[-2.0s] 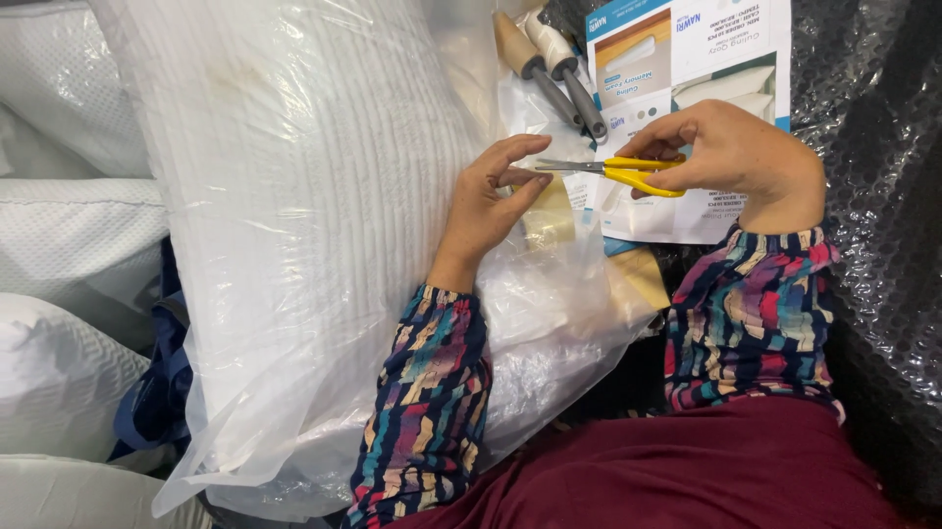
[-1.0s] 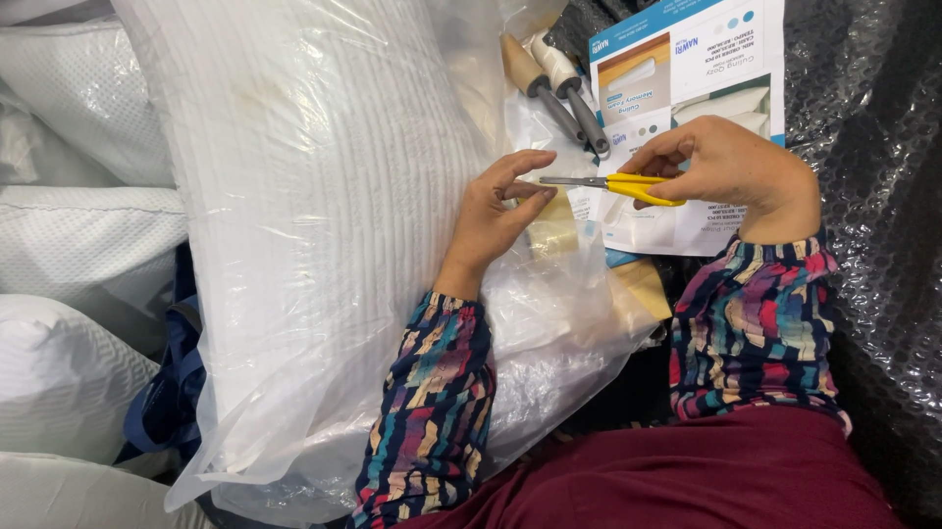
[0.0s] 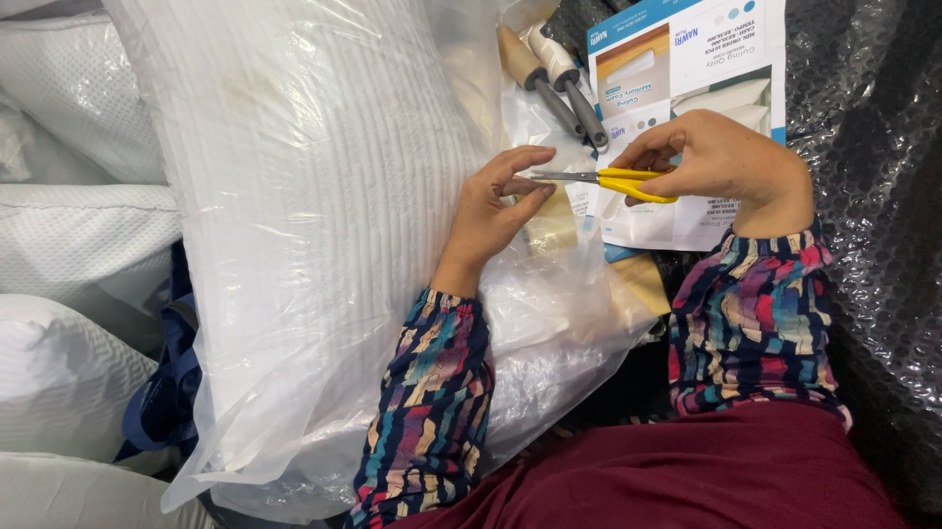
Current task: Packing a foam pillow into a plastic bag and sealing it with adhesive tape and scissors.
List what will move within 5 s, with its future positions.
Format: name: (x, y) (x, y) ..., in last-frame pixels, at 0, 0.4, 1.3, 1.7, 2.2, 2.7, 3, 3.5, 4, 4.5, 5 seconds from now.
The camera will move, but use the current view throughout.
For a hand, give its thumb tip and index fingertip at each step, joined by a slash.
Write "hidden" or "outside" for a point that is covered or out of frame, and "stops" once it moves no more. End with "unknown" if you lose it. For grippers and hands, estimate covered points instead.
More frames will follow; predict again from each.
yellow-handled scissors: (605, 179) (603, 179) (592, 179) (608, 179) (579, 160) (581, 164) (582, 158) (576, 138) (570, 137) (575, 162) (576, 174)
roll of clear adhesive tape: (549, 222) (549, 222) (551, 224) (552, 218) (552, 216) (546, 213) (545, 219) (507, 245) (498, 255) (518, 239) (526, 231)
left hand: (551, 191)/(554, 155) (550, 190)/(554, 153) (552, 192)/(556, 155) (553, 191)/(546, 138) (553, 191)/(533, 133) (540, 193)/(506, 124) (521, 196)/(477, 122) (469, 211)/(420, 121) (462, 212)/(409, 127) (490, 200)/(439, 123) (497, 194)/(451, 120)
right hand: (634, 190)/(609, 176) (633, 189)/(609, 176) (623, 188)/(598, 173) (633, 194)/(616, 180) (585, 176)/(593, 155) (591, 158)/(587, 154) (578, 165)/(566, 160) (563, 178)/(551, 175) (569, 168)/(552, 165) (576, 161)/(569, 155) (580, 158)/(575, 140)

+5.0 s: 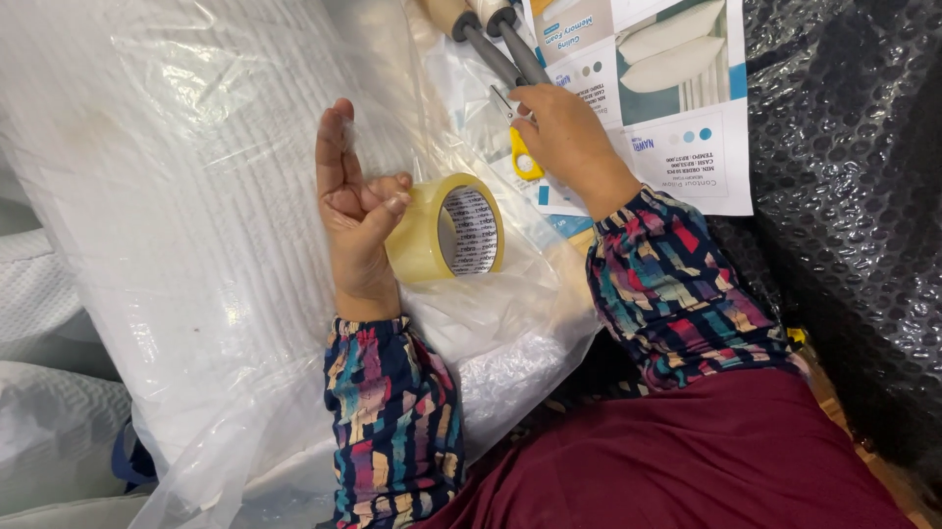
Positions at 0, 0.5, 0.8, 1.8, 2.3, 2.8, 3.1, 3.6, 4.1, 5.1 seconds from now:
yellow-handled scissors: (517, 137) (518, 136) (517, 137) (512, 157) stops
roll of clear adhesive tape: (447, 229) (456, 214) (467, 202) (464, 204) (468, 199) (469, 199) (470, 200) (469, 204) (465, 207) (468, 147)
left hand: (405, 194)/(331, 117) (416, 183)/(339, 114) (439, 177)/(371, 107) (447, 183)/(385, 111) (448, 183)/(388, 110) (448, 181)/(385, 108) (449, 181)/(385, 108) (449, 183)/(384, 106) (450, 185)/(389, 109) (431, 185)/(381, 114)
right hand: (517, 119)/(510, 96) (519, 105)/(510, 96) (532, 127)/(519, 131) (449, 177)/(460, 188) (486, 146)/(469, 129) (484, 168)/(478, 163) (499, 181)/(495, 175) (472, 183)/(472, 184) (458, 179)/(461, 150) (478, 138)/(493, 103)

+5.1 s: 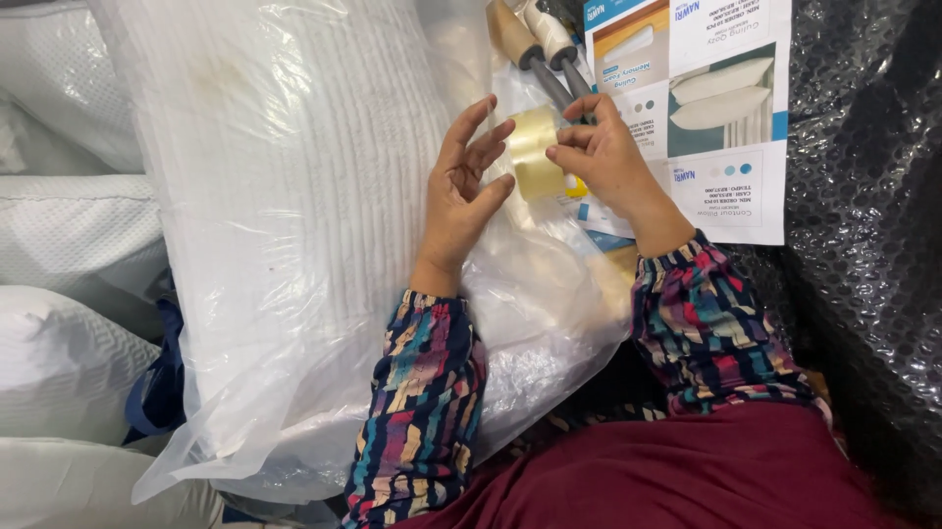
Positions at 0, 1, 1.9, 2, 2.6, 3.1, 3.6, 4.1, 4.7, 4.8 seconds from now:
roll of clear adhesive tape: (537, 153) (551, 168) (523, 173) stops
white foam pillow in clear plastic bag: (297, 200) (297, 200) (297, 200) (297, 200) (337, 237) (345, 235) (348, 241) (350, 234) (361, 232) (361, 229)
short strip of clear tape: hidden hidden (655, 309) (596, 333) (523, 259) (491, 238) (376, 297) (383, 239) (426, 201) (414, 200)
left hand: (511, 174)/(483, 105) (510, 159)/(521, 106) (430, 143)/(477, 178) (414, 136)/(475, 160) (425, 335)/(380, 292) (377, 327)/(359, 330) (382, 313)/(352, 312) (279, 441)/(226, 406) (162, 442)/(154, 446) (140, 425)/(131, 430)
right hand: (551, 144)/(569, 117) (551, 117)/(538, 117) (622, 298)/(577, 302) (556, 337)/(518, 344) (527, 270)/(494, 263) (498, 252)/(496, 229) (386, 297)/(383, 233) (395, 241)/(401, 207) (433, 206)/(438, 180) (427, 208)/(436, 182)

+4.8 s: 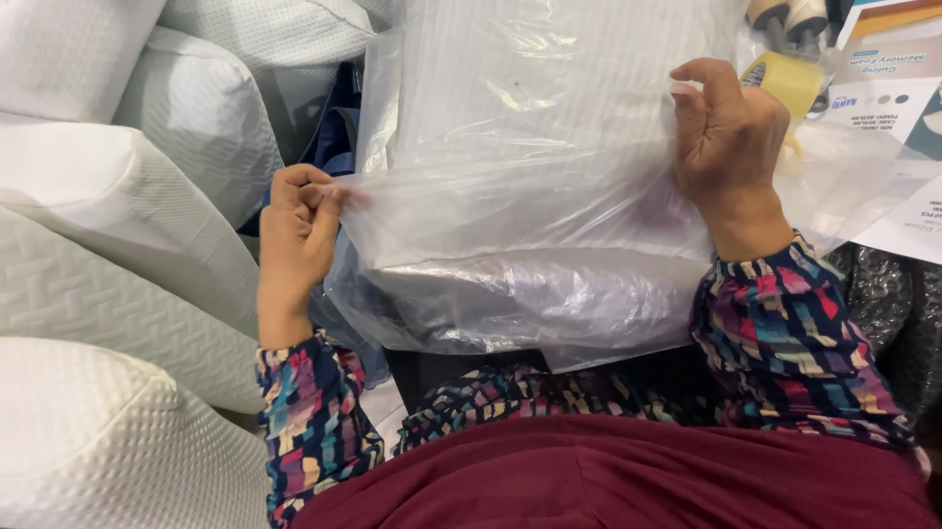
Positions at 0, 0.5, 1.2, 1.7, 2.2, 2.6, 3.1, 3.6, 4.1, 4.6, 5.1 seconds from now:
white foam pillow in clear plastic bag: (548, 118) (551, 113) (556, 107) (558, 101) (554, 108) (552, 115) (562, 130) (563, 125) (555, 129) (558, 133) (569, 139)
short strip of clear tape: (662, 87) (689, 68) (714, 50) (713, 37) (717, 55) (843, 73) (881, 183) (859, 285) (809, 317) (829, 314) (799, 358)
left hand: (339, 190)/(328, 192) (321, 182)/(324, 176) (595, 158)/(585, 133) (585, 127)/(586, 130) (608, 192)/(602, 152) (555, 300)/(585, 293) (684, 337)/(680, 275) (713, 385)/(759, 288) (743, 331)/(752, 234) (703, 373)/(747, 286) (543, 353)/(625, 329)
right hand: (686, 93)/(683, 81) (724, 75)/(702, 62) (752, 57)/(721, 56) (758, 45)/(721, 46) (759, 60)/(722, 70) (868, 87)/(783, 93) (900, 188)/(784, 175) (872, 272)/(802, 241) (822, 305)/(760, 301) (842, 307)/(796, 285) (815, 334)/(736, 296)

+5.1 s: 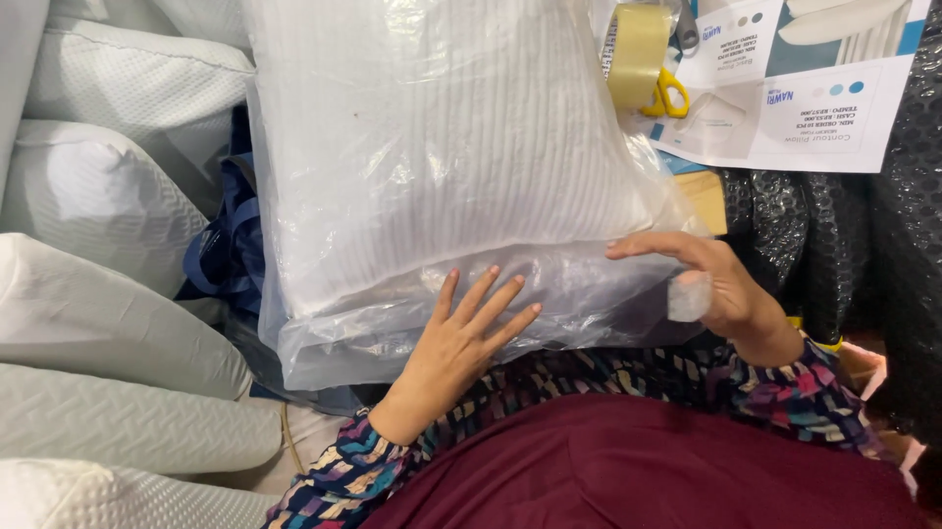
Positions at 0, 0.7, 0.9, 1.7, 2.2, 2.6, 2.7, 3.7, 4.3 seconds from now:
white foam pillow in clear plastic bag: (445, 132) (435, 137) (438, 137) (421, 142) (441, 143) stops
short strip of clear tape: (687, 298) (642, 252) (635, 253) (748, 482) (714, 418) (671, 388) (703, 381) (460, 308) (463, 319)
left hand: (477, 345)/(540, 306) (425, 340)/(457, 330) (421, 345)/(445, 329) (348, 250)/(354, 234) (445, 380)/(443, 343) (490, 308)/(513, 240) (493, 311)/(515, 241) (496, 377)/(494, 289) (458, 371)/(459, 301)
right hand: (689, 273)/(627, 250) (642, 240)/(595, 235) (640, 242)/(589, 232) (714, 432)/(629, 382) (685, 390)/(651, 361) (663, 362)/(650, 340) (680, 350)/(639, 321) (459, 298)/(400, 239) (460, 298)/(406, 258)

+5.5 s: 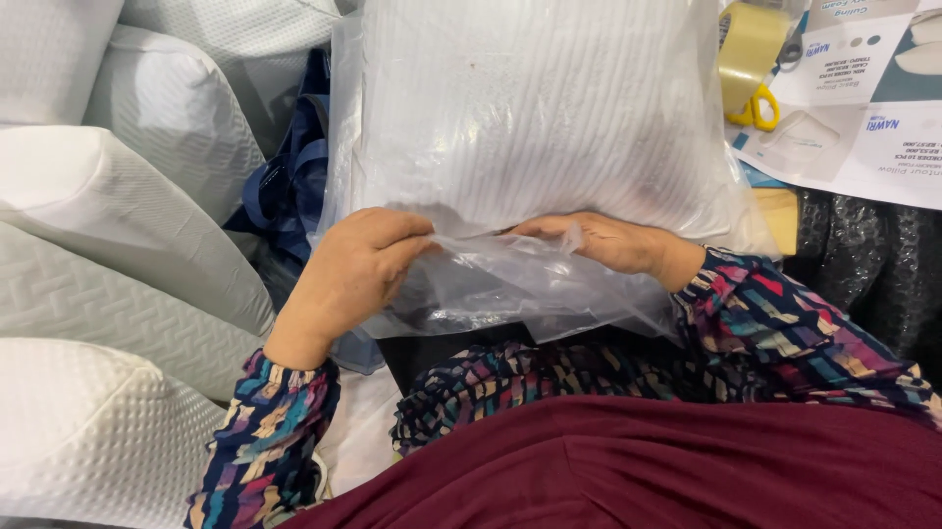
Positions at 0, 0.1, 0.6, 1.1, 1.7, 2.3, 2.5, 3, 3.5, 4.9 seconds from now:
white foam pillow in clear plastic bag: (536, 110) (537, 111) (531, 111) (535, 107) (544, 93) (547, 85) (546, 85) (543, 84) (544, 81) (540, 68)
short strip of clear tape: (570, 240) (571, 238) (763, 343) (807, 422) (884, 302) (786, 246) (747, 224) (769, 63) (776, 47) (539, 74)
left hand: (427, 246)/(420, 251) (440, 248)/(429, 244) (435, 191)/(434, 180) (431, 172)/(434, 167) (432, 182)/(432, 176) (421, 176)/(447, 170) (423, 174)/(448, 170) (429, 183)/(442, 177) (559, 179)/(519, 146) (540, 160)/(513, 132)
right hand: (563, 233)/(509, 238) (564, 235)/(509, 233) (726, 307)/(629, 284) (792, 386)/(750, 371) (877, 272)/(867, 219) (798, 190)/(807, 135) (771, 194)/(762, 136) (813, 66)/(800, 52) (817, 55)/(809, 44) (570, 68)/(577, 32)

